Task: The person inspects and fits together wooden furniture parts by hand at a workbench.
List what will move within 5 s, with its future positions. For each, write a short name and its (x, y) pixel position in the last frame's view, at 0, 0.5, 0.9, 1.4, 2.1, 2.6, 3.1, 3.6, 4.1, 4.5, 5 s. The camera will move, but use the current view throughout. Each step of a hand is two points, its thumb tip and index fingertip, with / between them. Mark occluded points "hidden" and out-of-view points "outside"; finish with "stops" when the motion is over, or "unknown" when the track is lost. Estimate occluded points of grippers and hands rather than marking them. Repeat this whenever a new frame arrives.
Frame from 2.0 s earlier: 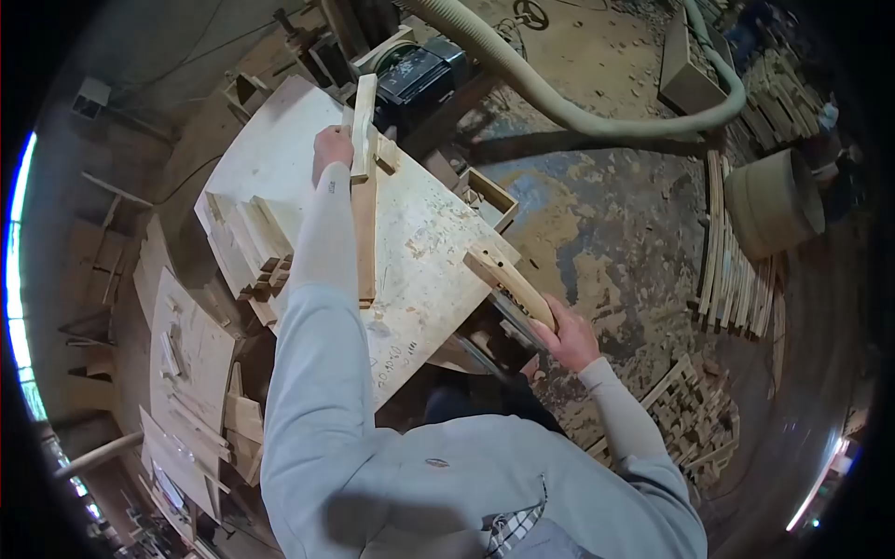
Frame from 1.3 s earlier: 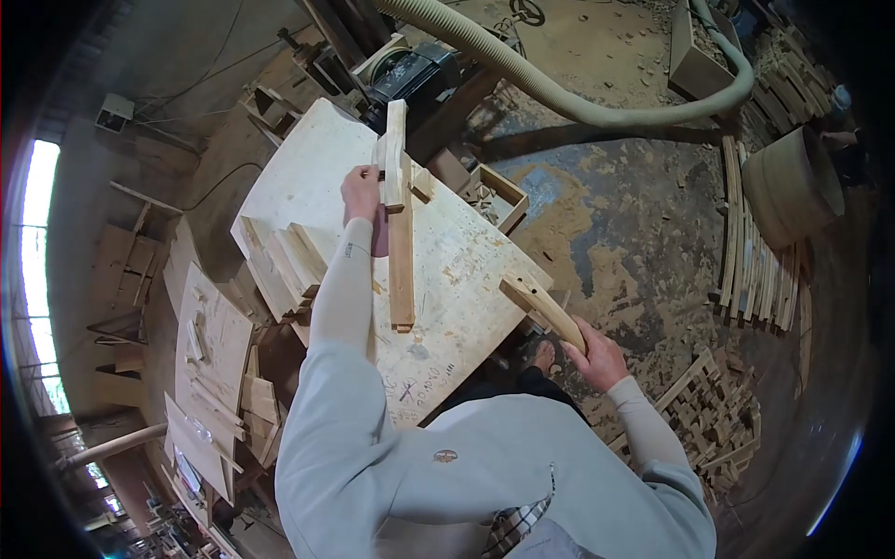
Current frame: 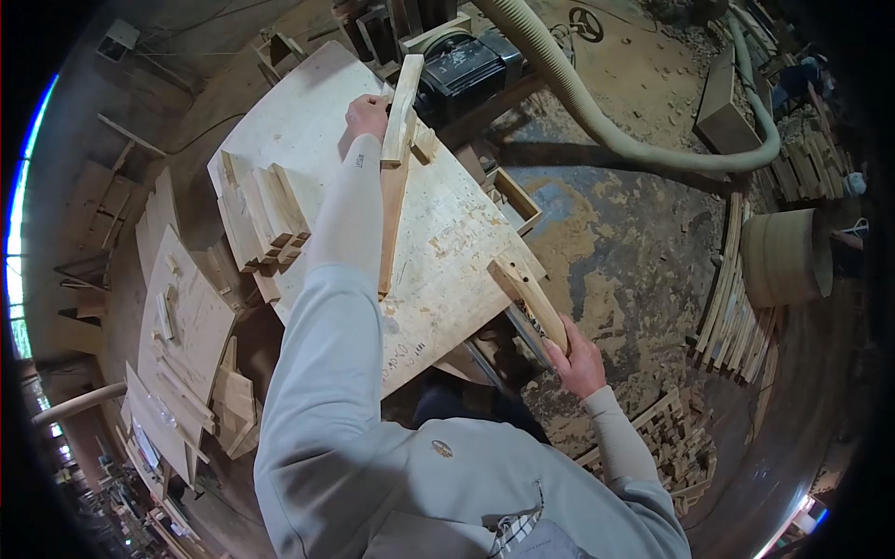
plywood sliding table with fence and turned handle: (380, 217) (380, 207) (437, 225) (442, 268) (442, 268) (442, 268) (442, 268) (420, 318) (411, 310) (418, 311) (415, 302)
small wooden block: (387, 98) (384, 97) (500, 145) (657, 343) hidden hidden hidden hidden hidden hidden hidden
small wooden block: (299, 196) (299, 196) (299, 196) (299, 196) (299, 196) (299, 196) (299, 196) (299, 196) (323, 232) (316, 229) (322, 223)
left hand: (386, 97)/(381, 101) (384, 100)/(382, 94) (493, 154)/(492, 137) (647, 344)/(654, 331) (608, 331)/(604, 313) (609, 333)/(603, 317) (603, 335)/(603, 321) (361, 274)/(325, 261) (372, 277)/(342, 259) (342, 256)/(336, 234) (337, 251)/(324, 221)
right hand: (550, 344)/(562, 316) (547, 340)/(560, 316) (573, 337)/(586, 308) (663, 353)/(662, 342) (654, 358)/(657, 357) (713, 309)/(719, 289) (582, 394)/(590, 366) (596, 406)/(602, 384) stops

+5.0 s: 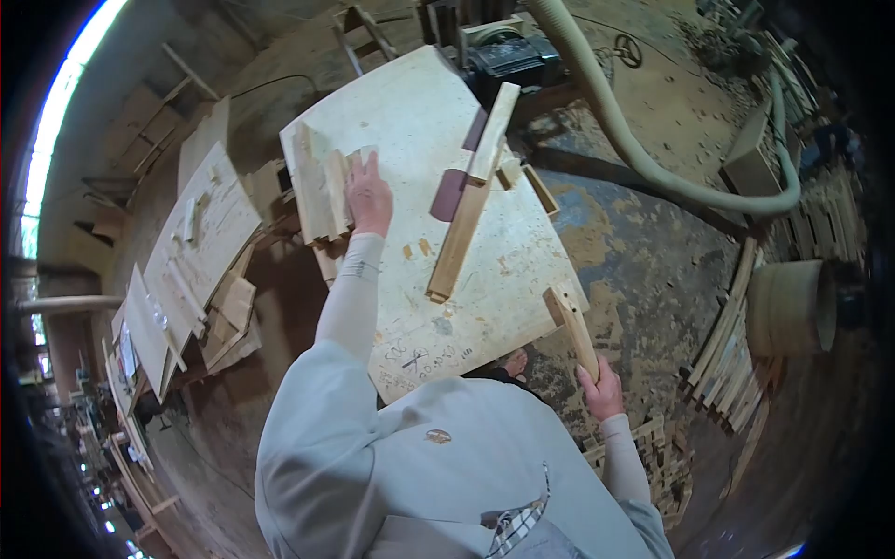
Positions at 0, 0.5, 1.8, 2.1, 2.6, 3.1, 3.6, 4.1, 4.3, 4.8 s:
plywood sliding table with fence and turned handle: (436, 224) (436, 221) (443, 189) (416, 163) (410, 163) (428, 191) (446, 206) (437, 187) (424, 166) (419, 170)
small wooden block: (365, 161) (468, 116) (460, 105) (447, 83) (443, 81) (454, 95) (463, 115) (460, 92) (451, 78) (446, 83)
left hand: (376, 179)/(371, 151) (464, 126)/(462, 100) (455, 120)/(445, 112) (442, 97)/(433, 90) (441, 94)/(433, 89) (441, 116)/(437, 104) (456, 131)/(451, 129) (455, 104)/(449, 103) (445, 89)/(438, 89) (445, 88)/(436, 87)
right hand: (581, 369)/(591, 353) (578, 367)/(588, 352) (560, 314)/(571, 308) (542, 278)/(557, 275) (542, 269)/(553, 265) (556, 306)/(568, 305) (564, 327)/(575, 322) (557, 310)/(569, 302) (546, 285)/(558, 278) (540, 280)/(552, 279)

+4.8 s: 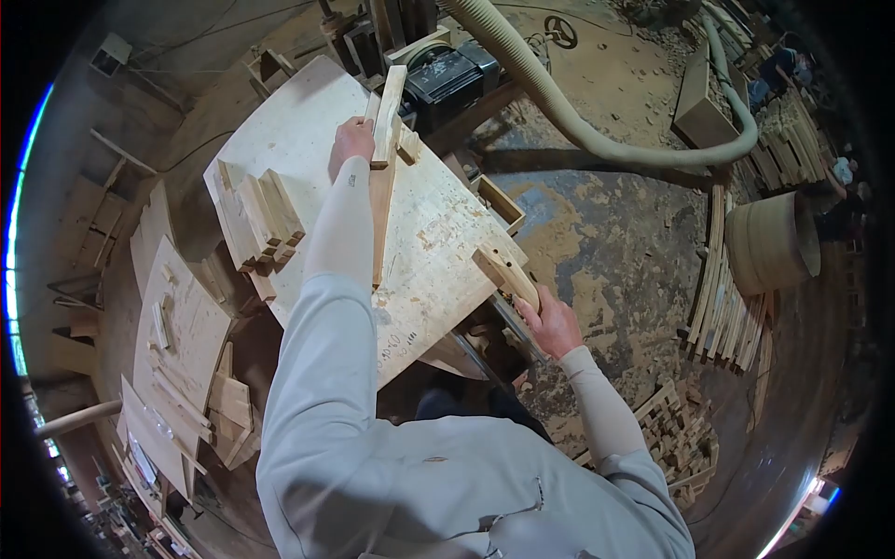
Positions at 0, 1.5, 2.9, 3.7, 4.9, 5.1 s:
plywood sliding table with fence and turned handle: (364, 221) (401, 203) (386, 234) (417, 239) (379, 242) (368, 229)
small wooden block: (371, 112) (386, 110) (375, 116) (399, 126) (388, 110) (392, 104)
left hand: (370, 118)/(362, 119) (381, 121)/(377, 124) (375, 122)/(367, 113) (395, 131)/(393, 135) (388, 112)/(385, 118) (391, 108)/(387, 112)
right hand: (520, 302)/(533, 294) (543, 323)/(554, 310) (541, 321)/(550, 312) (558, 347)/(567, 336) (543, 323)/(553, 317) (543, 319)/(553, 314)

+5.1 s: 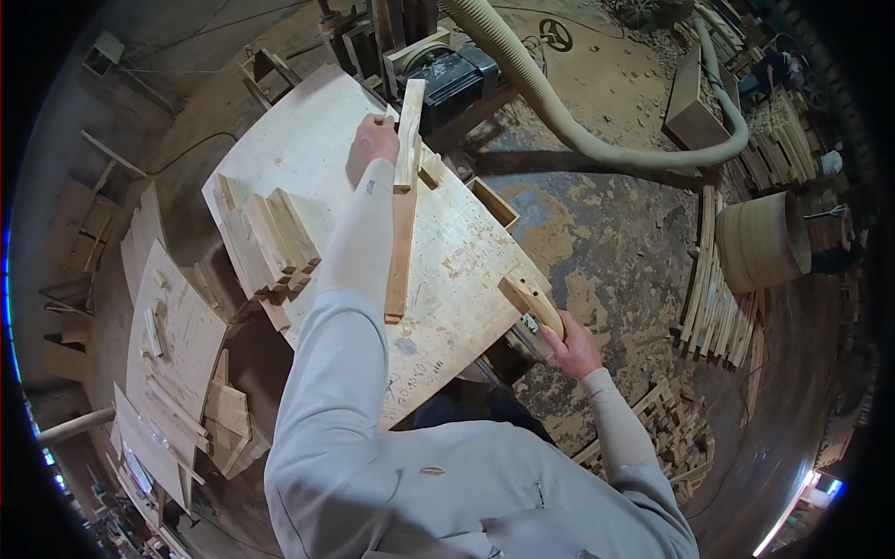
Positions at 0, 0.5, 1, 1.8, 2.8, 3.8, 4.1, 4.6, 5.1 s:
plywood sliding table with fence and turned handle: (378, 240) (460, 251) (534, 294) (534, 294) (451, 350) (413, 331) (421, 321) (444, 321) (465, 306)
small wooden block: (390, 115) (454, 139) (639, 311) (742, 280) hidden hidden hidden hidden hidden
small wooden block: (299, 226) (299, 226) (299, 226) (299, 226) (299, 226) (338, 232) (392, 168) (406, 167) (405, 159)
left hand: (389, 119)/(385, 123) (451, 149)/(444, 140) (631, 313)/(634, 302) (601, 319)/(597, 304) (528, 321)/(518, 303) (369, 261)/(352, 237) (402, 205)/(388, 172) (410, 201)/(396, 195) (411, 177)/(400, 177)
right hand: (544, 328)/(553, 322) (548, 324)/(555, 307) (643, 322)/(640, 309) (733, 301)/(724, 297) (589, 381)/(588, 370) (583, 374)/(590, 364) (573, 367)/(581, 355) stops

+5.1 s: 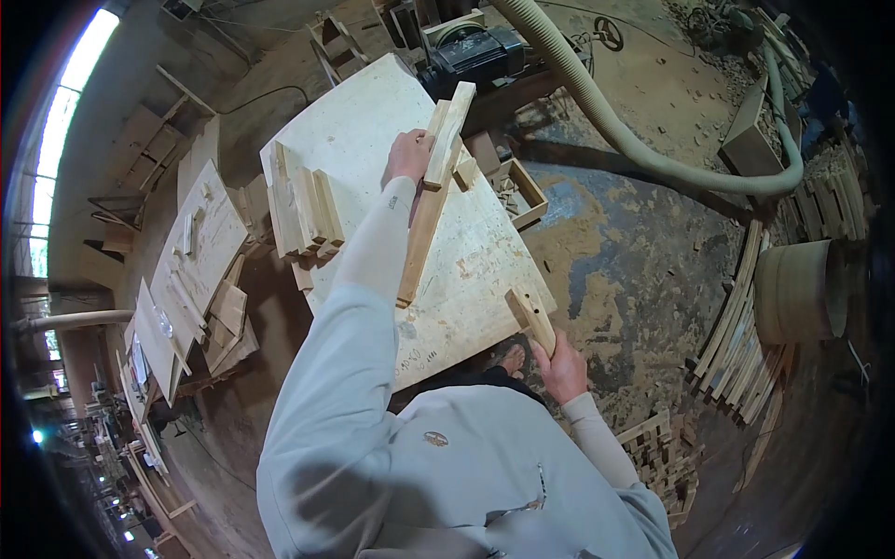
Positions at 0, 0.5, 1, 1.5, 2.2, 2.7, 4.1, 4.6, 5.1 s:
plywood sliding table with fence and turned handle: (410, 228) (392, 180) (362, 143) (353, 153) (381, 191) (376, 171) (359, 165) (388, 204) (365, 144)
small wooden block: (436, 122) (420, 98) (398, 74) (399, 80) (417, 114) (416, 93) (404, 86) (428, 111) (411, 77)
left hand: (430, 135)/(423, 134) (414, 112)/(409, 111) (398, 83)/(395, 83) (400, 92)/(395, 87) (411, 131)/(406, 132) (412, 107)/(407, 109) (397, 104)/(395, 95) (422, 124)/(420, 126) (406, 89)/(404, 91)
right hand: (534, 344)/(551, 330) (515, 310)/(534, 298) (490, 254)/(510, 250) (494, 259)/(512, 257) (521, 304)/(538, 302) (512, 298)/(529, 287) (501, 276)/(519, 278) (525, 325)/(542, 321) (500, 272)/(518, 270)

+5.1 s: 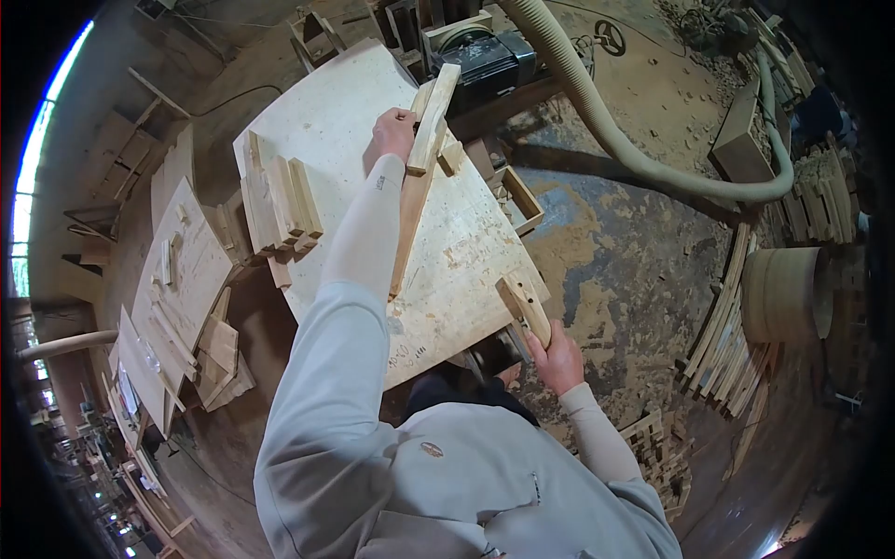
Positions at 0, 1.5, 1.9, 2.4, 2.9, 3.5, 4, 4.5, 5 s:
plywood sliding table with fence and turned handle: (389, 214) (415, 290) (433, 293) (416, 258) (387, 217) (379, 217) (457, 260) (487, 297) (487, 297)
small wooden block: (421, 102) (439, 147) (453, 142) (441, 119) (419, 92) (421, 97) (529, 181) (652, 360) hidden
left hand: (413, 115)/(410, 116) (430, 154)/(423, 147) (447, 149)/(439, 154) (438, 126)/(430, 131) (417, 94)/(412, 99) (422, 98)/(416, 102) (518, 190)/(516, 175) (614, 354)/(623, 339) (605, 356)/(607, 339)
right hand: (530, 335)/(546, 329) (553, 376)/(566, 369) (559, 389)/(571, 382) (547, 371)/(561, 365) (528, 329)/(545, 330) (529, 331)/(546, 331) (553, 341)/(569, 319) (646, 366)/(651, 359) (665, 372)/(671, 368)

